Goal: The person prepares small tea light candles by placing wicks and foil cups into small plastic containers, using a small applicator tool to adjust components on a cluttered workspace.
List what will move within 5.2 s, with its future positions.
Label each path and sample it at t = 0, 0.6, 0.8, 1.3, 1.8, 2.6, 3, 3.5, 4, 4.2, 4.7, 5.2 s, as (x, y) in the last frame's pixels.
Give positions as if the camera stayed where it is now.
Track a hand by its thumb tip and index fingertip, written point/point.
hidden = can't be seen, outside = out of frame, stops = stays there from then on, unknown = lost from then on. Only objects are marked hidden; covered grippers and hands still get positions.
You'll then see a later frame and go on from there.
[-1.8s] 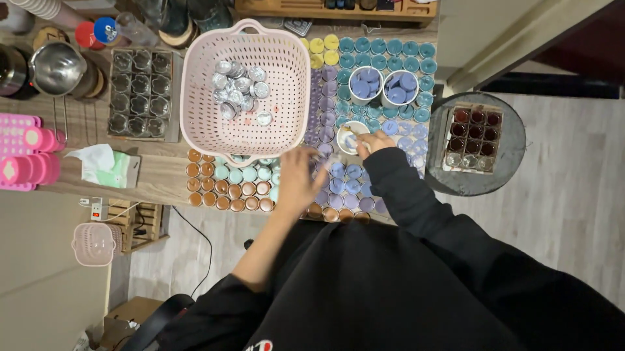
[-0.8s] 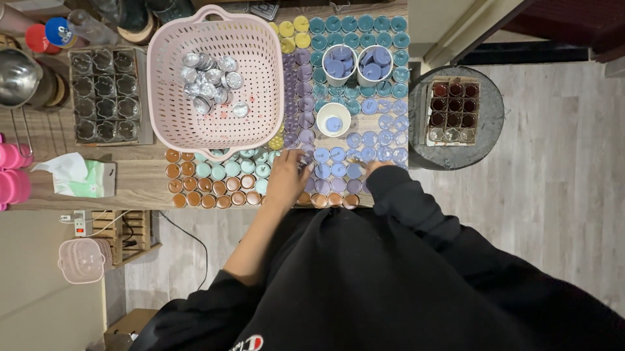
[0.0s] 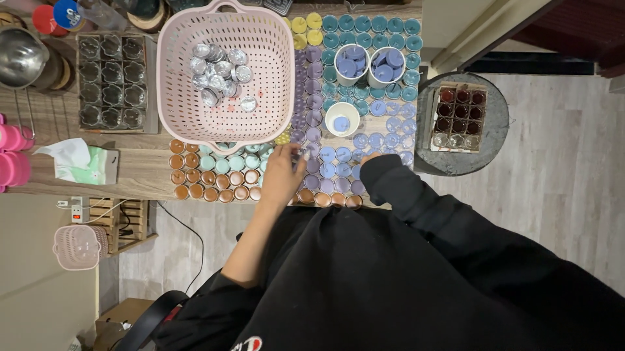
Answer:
small cream-handled metal tool: (355, 163) (359, 158) (357, 172) (369, 147) (356, 136) (363, 150) (357, 145) (354, 133) (348, 134) (350, 130) (366, 119) (355, 117)
blue tea light in foil cup: (344, 154) (344, 154) (344, 154) (344, 154) (344, 154) (345, 153) (337, 143) (336, 133) (338, 120) stops
left hand: (305, 159)/(298, 146) (302, 158)/(296, 147) (301, 159)/(295, 147) (297, 158)/(291, 146) (302, 158)/(294, 146) (330, 144)/(349, 148) (323, 138)/(338, 137) (324, 129)/(341, 132) (326, 123)/(334, 140) (328, 121)/(340, 136) (332, 112)/(342, 123) (335, 122)/(336, 119)
right hand: (379, 194)/(371, 177) (362, 175)/(362, 177) (356, 174)/(353, 180) (369, 162)/(371, 161) (347, 148)/(357, 128) (348, 162)/(360, 135) (344, 151)/(342, 126) (344, 138)/(356, 126) (343, 133)/(345, 134) (345, 132)/(348, 134) (359, 121)/(362, 126) (349, 121)/(351, 125)

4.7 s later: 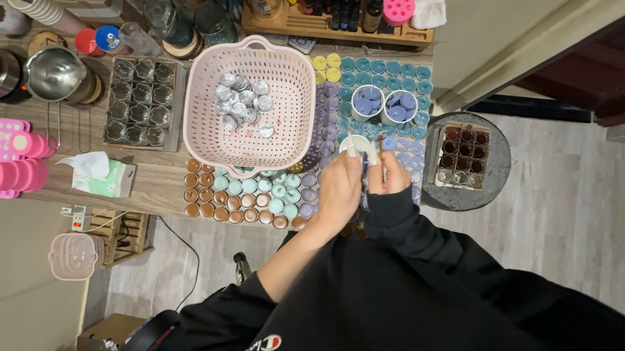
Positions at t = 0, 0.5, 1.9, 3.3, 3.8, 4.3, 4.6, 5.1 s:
small cream-handled metal tool: (381, 160) (368, 155) (393, 160) (466, 163) (420, 196) (312, 271) stops
blue tea light in foil cup: (355, 159) (356, 160) (351, 156) hidden (517, 275) stops
left hand: (352, 152)/(359, 162) (352, 160)/(353, 157) (342, 147)/(363, 141) (315, 123)/(321, 111) (320, 133)/(361, 118) (293, 182)/(350, 119) (267, 211)/(300, 139) (362, 201)/(366, 184)
right hand: (374, 161)/(376, 165) (366, 161)/(367, 164) (381, 185)/(376, 173) (412, 184)/(413, 177) (389, 201)/(394, 188) (393, 208)/(403, 187) (392, 212)/(393, 200) (412, 204)/(412, 196)

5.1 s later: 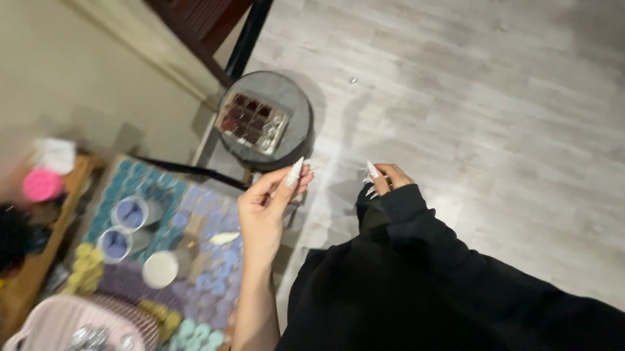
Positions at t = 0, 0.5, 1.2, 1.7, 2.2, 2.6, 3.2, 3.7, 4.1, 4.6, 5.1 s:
small cream-handled metal tool: (220, 239) (220, 239) (220, 239) (220, 239) (220, 239) (220, 239) (220, 239) (220, 239) (220, 239) (348, 146) (279, 133)
blue tea light in foil cup: (353, 80) (353, 80) (357, 186) (371, 221) (414, 301) (415, 277) (417, 253) (353, 210) (279, 159) (248, 137) (268, 125)
left hand: (289, 176)/(295, 161) (291, 204)/(295, 188) (340, 295)/(340, 276) (334, 292)/(330, 266) (370, 235)/(373, 205) (378, 211)/(380, 215) (375, 183)/(385, 190) (328, 168)/(354, 179) (272, 148)/(289, 136) (250, 129)/(274, 118) (283, 124)/(308, 119)
right hand: (375, 174)/(375, 168) (336, 197)/(347, 177) (350, 188)/(363, 179) (367, 198)/(365, 201) (388, 229)/(374, 231) (394, 221)/(391, 222) (398, 194)/(397, 198) (361, 174)/(357, 176) (372, 161)/(379, 147) (377, 157)/(380, 149) (350, 169)/(343, 147)

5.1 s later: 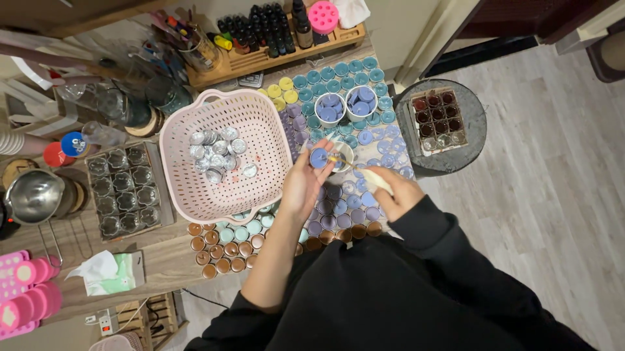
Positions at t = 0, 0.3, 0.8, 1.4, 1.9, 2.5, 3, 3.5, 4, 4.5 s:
small cream-handled metal tool: (366, 175) (334, 165) (326, 162) (324, 153) (328, 156) (336, 155) (341, 159) (343, 154) (345, 164) (341, 169)
blue tea light in foil cup: (318, 158) (322, 157) (326, 158) (331, 158) (331, 158) (328, 160) (324, 162) (314, 161) (313, 163) (309, 164)
left hand: (304, 148)/(326, 141) (310, 150)/(326, 143) (316, 149)/(330, 142) (324, 149)/(339, 144) (325, 151)/(339, 147) (319, 147)/(328, 157) (313, 146)/(323, 157) (303, 148)/(319, 166) (303, 151)/(318, 165) (299, 155)/(317, 159)
right hand: (376, 189)/(367, 168) (353, 190)/(353, 175) (346, 188)/(346, 179) (345, 182)/(346, 182) (341, 180)/(343, 185) (343, 180)/(335, 186) (346, 180)/(341, 185) (355, 179)/(353, 169) (354, 184)/(354, 178) (346, 183)/(345, 180)

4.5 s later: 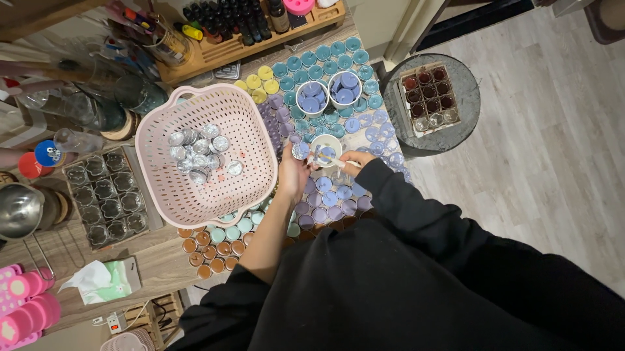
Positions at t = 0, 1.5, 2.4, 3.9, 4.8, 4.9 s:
small cream-handled metal tool: (338, 162) (349, 159) (355, 158) (388, 194) (378, 176) (378, 176)
blue tea light in foil cup: (301, 151) hidden (179, 153) hidden hidden hidden
left hand: (289, 143)/(308, 145) (304, 141)/(306, 141) (185, 149)/(178, 154) (332, 197)/(329, 187) stops
right hand: (341, 167)/(340, 163) (352, 166)/(354, 160) (360, 164)/(359, 157) (388, 194)/(387, 198) (390, 182)/(389, 181) (392, 176)/(389, 176)

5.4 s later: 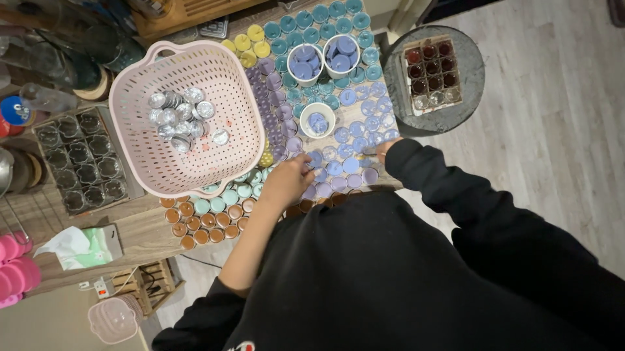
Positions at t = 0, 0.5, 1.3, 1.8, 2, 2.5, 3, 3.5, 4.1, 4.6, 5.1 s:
small cream-handled metal tool: (369, 151) (371, 155) (383, 151) (388, 164) (383, 163) (376, 159) (362, 144) (336, 143) (332, 142) (319, 137) (319, 143)
blue tea light in foil cup: (334, 169) (334, 169) (342, 165) (348, 163) (346, 157) (344, 155) (317, 125) (317, 130) (319, 128) (310, 122) (314, 123)
left hand: (314, 176)/(308, 161) (312, 175)/(307, 158) (348, 179)/(350, 150) (345, 176)/(345, 155) (343, 170)/(344, 148) (331, 157)/(352, 156) (304, 131)/(309, 112) (304, 128)/(319, 123) (307, 127)/(322, 127) (298, 118)/(313, 112) (304, 123)/(316, 114)
right hand: (378, 157)/(379, 157) (382, 153)/(383, 152) (392, 158)/(393, 164) (396, 172)/(395, 175) (391, 171)/(391, 170) (387, 167)/(388, 165) (368, 155)/(365, 151) (346, 156)/(344, 146) (342, 154)/(341, 153) (324, 145)/(324, 143) (326, 143)/(321, 149)

